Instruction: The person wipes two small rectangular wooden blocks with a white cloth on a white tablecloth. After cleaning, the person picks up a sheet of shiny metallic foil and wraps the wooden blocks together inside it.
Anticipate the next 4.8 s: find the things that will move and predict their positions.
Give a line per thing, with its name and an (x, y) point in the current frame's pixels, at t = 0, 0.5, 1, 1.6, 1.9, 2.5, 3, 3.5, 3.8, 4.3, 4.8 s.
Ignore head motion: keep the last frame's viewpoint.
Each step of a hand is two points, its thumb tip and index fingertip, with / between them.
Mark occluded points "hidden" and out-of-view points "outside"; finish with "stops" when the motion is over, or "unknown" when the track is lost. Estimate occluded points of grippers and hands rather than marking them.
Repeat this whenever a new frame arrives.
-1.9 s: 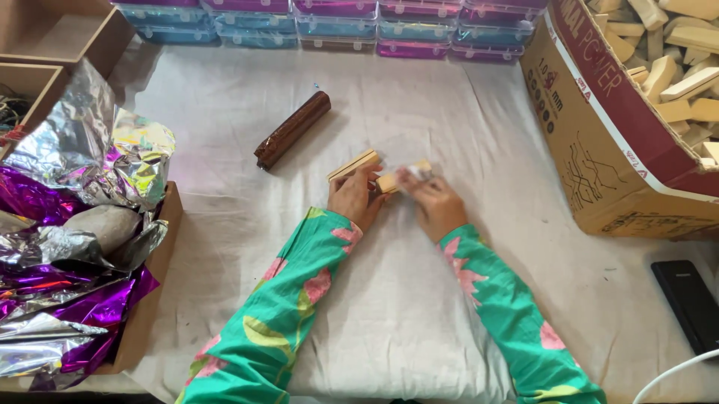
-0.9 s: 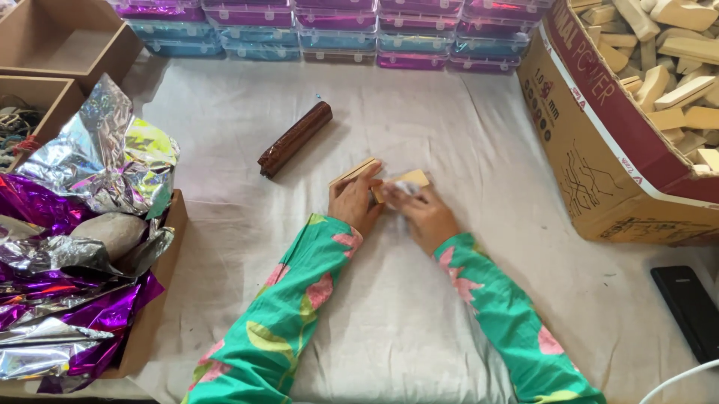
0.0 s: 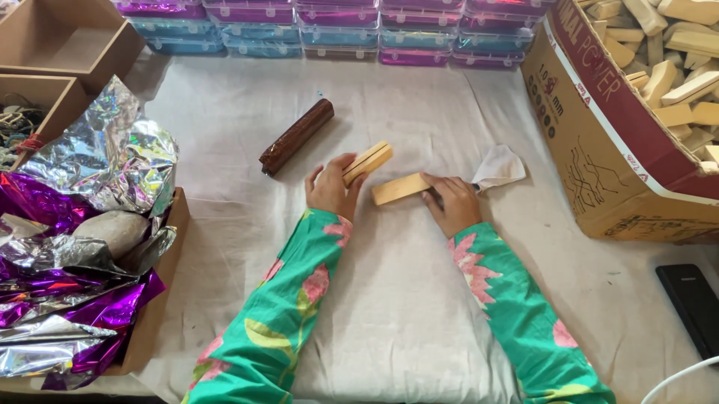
light wooden block: (366, 163) (400, 187) (404, 185) (402, 184) (404, 184) (400, 183) (387, 191) (399, 178) stops
light wooden block: (401, 189) (403, 194) (404, 193) (402, 192) (404, 192) (400, 191) (387, 198) (402, 186) stops
pile of purple and silver foil sheets: (76, 258) (76, 258) (76, 258) (76, 258) (76, 258) (76, 258) (76, 258) (76, 258) (59, 248) (76, 247) (71, 239)
left hand: (363, 176)/(352, 156) (395, 209)/(388, 174) (385, 203)/(379, 172) (385, 202)/(381, 174) (385, 202)/(381, 172) (382, 204)/(373, 167) (384, 195)/(369, 165) (363, 184)/(356, 162) (367, 186)/(363, 166) (377, 216)/(376, 191) (263, 344)/(246, 332)
right hand: (424, 195)/(423, 174) (412, 199)/(417, 170) (418, 199)/(420, 173) (420, 199)/(423, 172) (423, 198)/(425, 174) (421, 197)/(424, 171) (410, 200)/(431, 167) (116, 226)/(78, 186) (132, 285)/(87, 254) (138, 241)/(137, 220) (141, 223)/(154, 216)

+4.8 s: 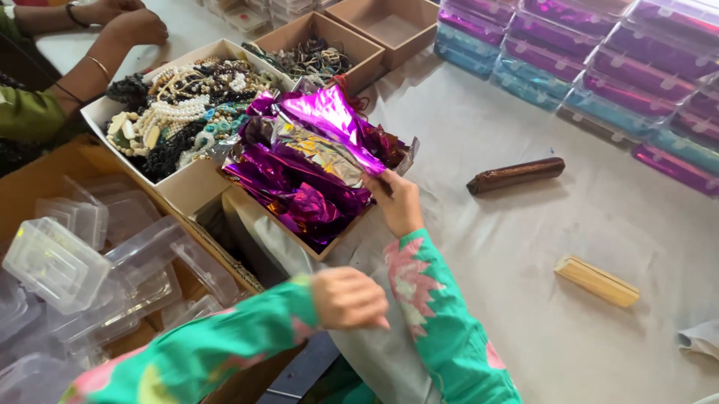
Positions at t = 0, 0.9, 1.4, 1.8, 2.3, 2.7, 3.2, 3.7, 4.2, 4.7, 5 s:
copper-brown and silver foil sheet: hidden hidden (392, 149) (392, 149) (401, 169) (399, 156) (392, 162) (395, 152) (567, 135) (571, 242) (440, 209)
pile of purple and silver foil sheets: (315, 160) (316, 153) (308, 140) (308, 145) (308, 148) (312, 148) (305, 148) (307, 150) (308, 147) (334, 155) (334, 146)
left hand: (386, 325)/(381, 306) (369, 207)/(366, 194) (365, 187)/(361, 174) (376, 185)/(361, 122) (387, 240)/(398, 189) (389, 234)/(382, 173) (367, 170)/(364, 155) (366, 176)/(362, 135) (365, 169)/(365, 154) (331, 109)/(332, 88) (302, 83)/(305, 64)
right hand: (365, 178)/(372, 178) (339, 242)/(342, 197) (333, 283)/(340, 215) (407, 180)/(413, 148) (413, 193)/(413, 176) (416, 182)/(416, 160) (410, 177)/(407, 170) (418, 172)/(415, 162) (635, 162)/(652, 155) (616, 166)/(616, 142) (414, 163)/(416, 151)

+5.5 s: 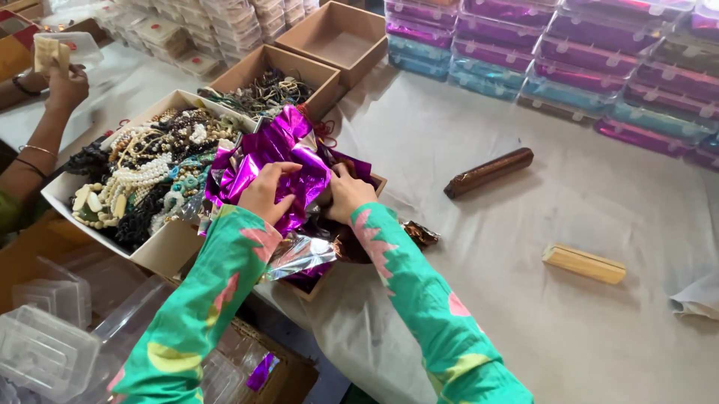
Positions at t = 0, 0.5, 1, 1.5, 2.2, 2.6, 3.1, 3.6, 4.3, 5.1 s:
copper-brown and silver foil sheet: (376, 239) (376, 239) (376, 239) (492, 246) (660, 275) (635, 255) (623, 228) (616, 229) (616, 161) (639, 182)
smooth oval stone: (328, 193) (322, 169) (313, 199) (372, 230) stops
pile of purple and silver foil sheets: (281, 180) (280, 186) (279, 183) (340, 232) stops
left hand: (294, 198)/(296, 167) (295, 217)/(289, 171) (308, 217)/(288, 163) (488, 276)/(497, 179) (651, 249)/(667, 205) (644, 228)/(633, 209) (620, 179)/(638, 160) (591, 156)/(608, 145) (578, 136)/(567, 139) (641, 208)/(643, 202)
right hand: (327, 211)/(327, 172) (310, 192)/(337, 154) (304, 210)/(317, 181) (491, 193)/(500, 195) (685, 255)/(701, 234) (691, 235)/(685, 214) (666, 247)/(670, 236) (684, 236)/(682, 226) (657, 252)/(698, 208) (609, 299)/(604, 265)

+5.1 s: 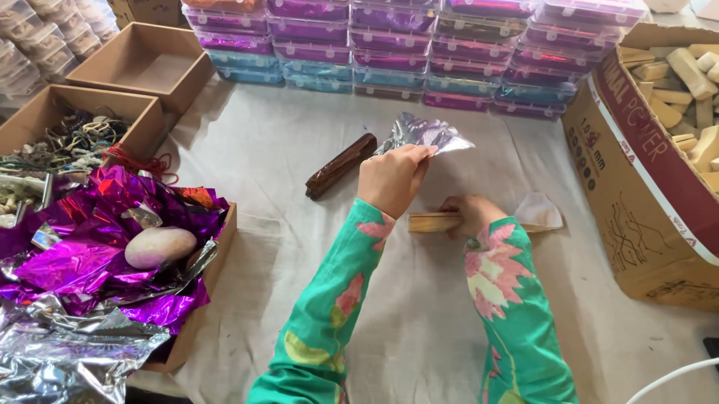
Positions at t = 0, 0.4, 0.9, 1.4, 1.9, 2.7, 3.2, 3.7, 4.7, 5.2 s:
light wooden block: (434, 219) (471, 210) (534, 176) (451, 212) (437, 234) (437, 234) (438, 231) stops
light wooden block: (434, 227) (471, 218) (529, 186) (448, 220) (435, 244) (436, 244) (438, 244) (438, 241) stops
copper-brown and silver foil sheet: (421, 137) (453, 169) (452, 219) (450, 232) (428, 204) stops
left hand: (430, 158)/(432, 153) (444, 178)/(448, 173) (469, 271)/(461, 260) (431, 257)/(419, 219) (420, 248)/(407, 213) (416, 244)/(409, 213) (420, 243)/(415, 219) (423, 256)/(410, 221) (420, 254)/(412, 211) (420, 257)/(415, 250)
right hand: (451, 238)/(442, 212) (480, 233)/(481, 208) (514, 201)/(529, 176) (451, 231)/(451, 199) (443, 248)/(444, 224) (442, 245)/(445, 219) (441, 239)/(445, 217) (437, 249)/(445, 215) (444, 254)/(448, 221) (443, 250)/(450, 218)

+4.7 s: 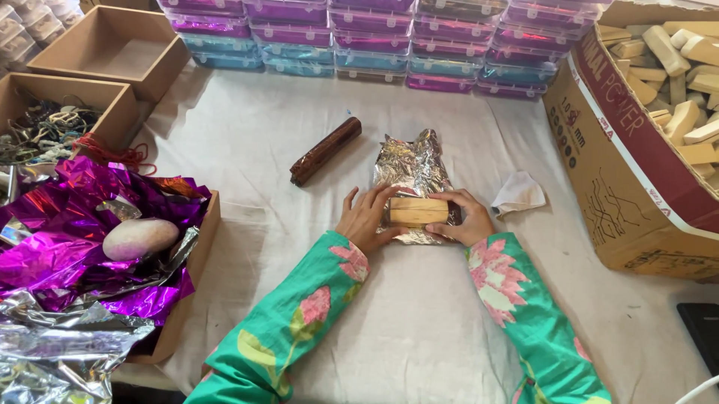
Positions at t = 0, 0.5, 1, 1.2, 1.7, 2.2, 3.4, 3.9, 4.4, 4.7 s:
left hand: (404, 232)/(395, 188) (405, 235)/(399, 228) (414, 241)/(408, 197) (401, 230)/(402, 198) (397, 217)/(396, 199) (396, 206)/(397, 190) (406, 222)/(406, 198) (404, 223)/(400, 195) (405, 223)/(392, 197) (407, 217)/(397, 187)

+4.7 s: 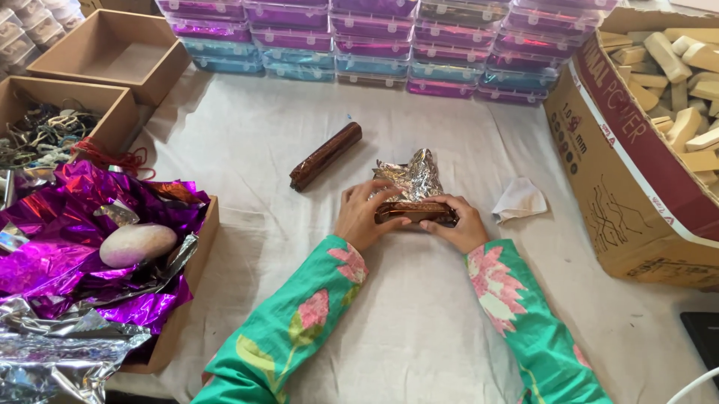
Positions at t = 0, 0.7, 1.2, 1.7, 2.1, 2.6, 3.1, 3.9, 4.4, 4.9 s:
left hand: (406, 222)/(397, 192) (404, 226)/(387, 200) (404, 225)/(390, 196) (404, 221)/(389, 190) (404, 233)/(396, 193) (402, 230)/(384, 192) (402, 227)/(377, 187) (387, 201)/(379, 193) (385, 174)/(386, 165) (396, 185)/(365, 157)

